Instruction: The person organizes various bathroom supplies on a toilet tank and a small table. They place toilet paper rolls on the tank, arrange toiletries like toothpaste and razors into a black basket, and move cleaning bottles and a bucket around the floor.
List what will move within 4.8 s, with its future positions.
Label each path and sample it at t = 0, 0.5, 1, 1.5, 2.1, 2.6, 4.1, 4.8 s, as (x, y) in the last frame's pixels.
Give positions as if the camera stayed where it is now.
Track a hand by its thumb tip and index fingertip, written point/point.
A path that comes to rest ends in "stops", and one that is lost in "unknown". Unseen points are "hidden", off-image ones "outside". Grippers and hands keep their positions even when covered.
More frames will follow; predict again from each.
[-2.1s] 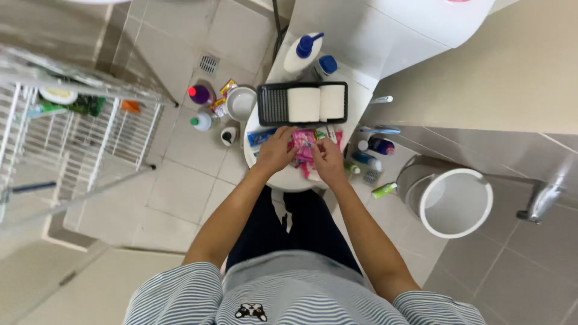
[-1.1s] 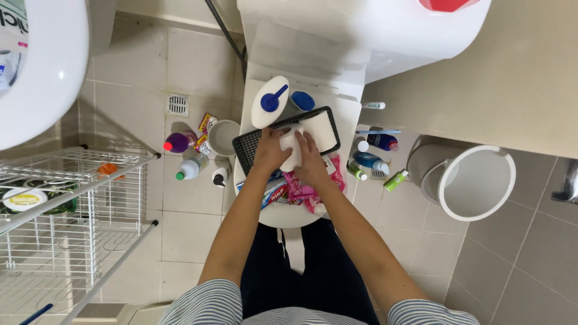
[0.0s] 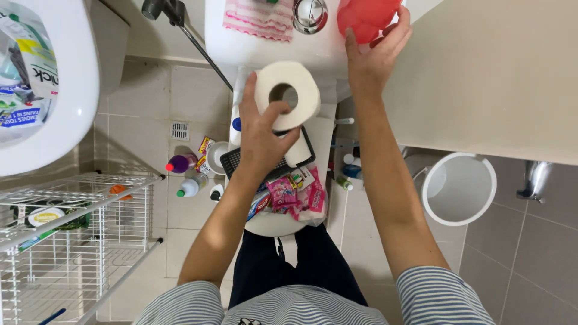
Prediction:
thick white toilet paper roll: (287, 94) (291, 18) (314, 24) (314, 24) (314, 24) (314, 24) hidden hidden
thin white toilet paper roll: (298, 152) (298, 152) (298, 152) (298, 152) (293, 150) (305, 151) (361, 44) hidden
red plastic container: (367, 18) outside (372, 2) hidden hidden hidden hidden hidden
left hand: (297, 128)/(288, 111) (303, 58)/(295, 38) (310, 32)/outside (291, 116)/(275, 86) (283, 177)/(280, 160) (285, 172)/(283, 157) (311, 126)/(303, 92) (258, 207)/(257, 197)
right hand: (348, 28)/(399, 9) (363, 22)/outside (313, 66)/(331, 29) (302, 104)/(317, 76) (285, 170)/(291, 135) (295, 166)/(319, 139) (330, 74)/(397, 55) (296, 198)/(300, 194)

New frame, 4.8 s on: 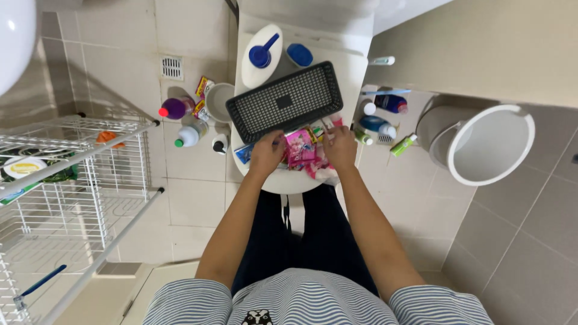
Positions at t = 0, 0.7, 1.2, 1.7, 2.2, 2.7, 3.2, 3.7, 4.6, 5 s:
pink sachet with gold and silver edges: (300, 145) (294, 144) (334, 113) (339, 111) (335, 101) (347, 101) stops
pink Downy sachet: hidden hidden hidden hidden (319, 165) (312, 159) (318, 151) (328, 124) (332, 100) (332, 99)
left hand: (282, 142)/(281, 131) (287, 153)/(282, 141) (323, 120)/(320, 110) (327, 118)/(325, 96) (324, 116)/(324, 92) (304, 129)/(305, 118) (303, 155)/(292, 139) (312, 121)/(314, 119) (321, 118)/(323, 96) (305, 129)/(306, 118)
right hand: (326, 134)/(330, 129) (309, 135)/(314, 132) (339, 108)/(342, 108) (339, 108)/(342, 108) (339, 101)/(344, 102) (314, 160)/(320, 140) (328, 143)/(330, 139) (339, 127)/(341, 126) (337, 106)/(347, 99) (315, 160)/(320, 147)

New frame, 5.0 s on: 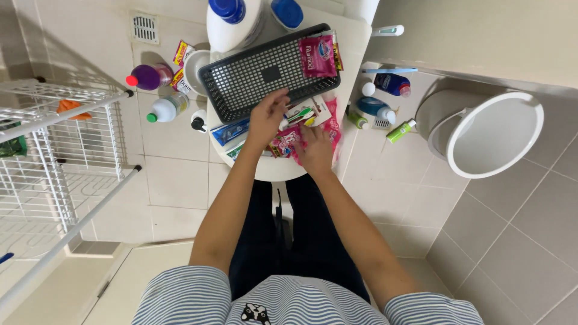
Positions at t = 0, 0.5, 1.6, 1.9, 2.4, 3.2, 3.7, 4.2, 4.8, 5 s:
pink Sunsilk sachet: (289, 140) (289, 134) (299, 79) (312, 62) (320, 61) stops
pink floral sachet with silver top: hidden (279, 149) (279, 149) (279, 149) (277, 146) (297, 132) (296, 82) (304, 67) (305, 63) (305, 62)
left hand: (284, 104)/(286, 90) (269, 138)/(269, 130) (290, 79)/(295, 72) (282, 84)/(284, 67) (261, 153)/(256, 147) (281, 128)/(279, 121) (291, 81)/(284, 57) (298, 94)/(292, 70) (308, 104)/(294, 66) (303, 99)/(292, 59)
right hand: (295, 142)/(301, 126) (304, 124)/(309, 120) (309, 85)/(316, 69) (316, 73)/(320, 69) (296, 141)/(296, 133) (310, 134)/(310, 132) (308, 92)/(310, 88) (320, 88)/(323, 79) (314, 90)/(322, 82) (312, 94)/(318, 83)

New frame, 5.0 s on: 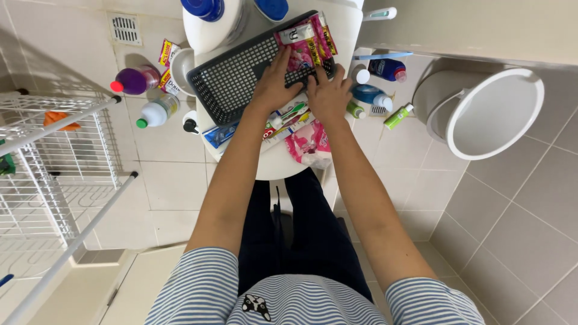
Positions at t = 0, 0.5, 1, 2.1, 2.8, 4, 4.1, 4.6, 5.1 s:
black plastic basket: (262, 70) (243, 59) stops
pink and clear plastic bag: (310, 144) (310, 144) (310, 144) (270, 153) (266, 165) stops
white plastic water dipper: (182, 70) (182, 70) (182, 70) (182, 70) (182, 70) (98, 84) (95, 96) (191, 157) (360, 196)
left hand: (301, 87)/(287, 44) (269, 107)/(270, 96) (255, 159)/(239, 127) (199, 170)/(178, 152) (141, 162)/(130, 148) (110, 169)/(112, 159) (107, 171)/(111, 162) (178, 222)/(182, 211) (325, 256)/(326, 240)
right hand: (310, 80)/(316, 68) (324, 123)/(335, 114) (314, 145)/(324, 132) (253, 183)/(267, 165) (176, 148)/(182, 134) (139, 165)/(137, 168) (139, 184)/(136, 185) (179, 280)/(181, 254) (321, 289)/(317, 271)

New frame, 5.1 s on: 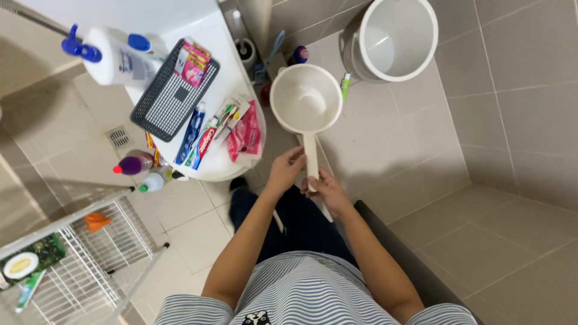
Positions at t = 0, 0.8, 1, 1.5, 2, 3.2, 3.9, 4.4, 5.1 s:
white plastic water dipper: (306, 99) (402, 83) (402, 66) (379, 52) (397, 17) stops
left hand: (304, 157)/(302, 148) (336, 116)/(337, 110) (350, 104)/(350, 104) (390, 85)/(388, 84) (403, 78)/(398, 76) (241, 181)/(238, 173) (190, 174)/(188, 168) (84, 150)/(82, 141) outside
right hand: (309, 178)/(304, 172) (410, 112)/(402, 117) (415, 91)/(408, 93) (412, 69)/(403, 72) (404, 81)/(399, 83) (244, 176)/(241, 176) (183, 171)/(183, 172) (75, 143)/(75, 145) outside

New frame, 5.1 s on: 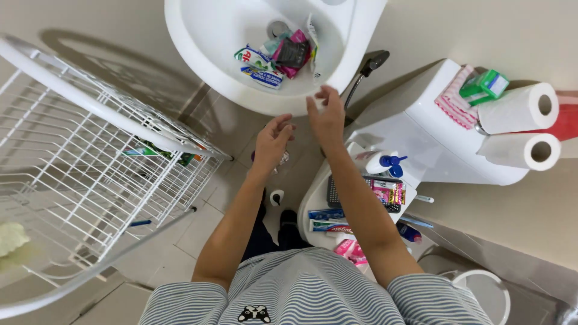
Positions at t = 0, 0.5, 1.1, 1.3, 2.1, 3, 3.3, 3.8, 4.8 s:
Schick razor pack: (312, 47) (329, 47) (320, 115) (334, 126) (386, 235) (407, 240) stops
black sachet: (292, 53) (292, 53) (292, 53) (292, 53) (292, 53) (292, 53) (292, 53) (344, 60) (341, 63)
white and blue Ariel detergent packet: (258, 68) (258, 68) (258, 68) (258, 68) (258, 68) (258, 68) (258, 68) (258, 68) (312, 81)
left hand: (290, 127)/(291, 116) (272, 111)/(276, 103) (288, 120)/(295, 89) (302, 147)/(303, 133) (360, 238)/(364, 220) (371, 233)/(372, 219) (358, 177)/(358, 156) (299, 102)/(302, 54) (299, 80)/(293, 54)
right hand: (308, 100)/(320, 87) (336, 73)/(339, 71) (362, 111)/(355, 109) (373, 146)/(361, 142) (369, 246)/(368, 247) (387, 235)/(393, 234) (387, 179)/(390, 173) (337, 75)/(348, 60) (345, 84)/(347, 71)

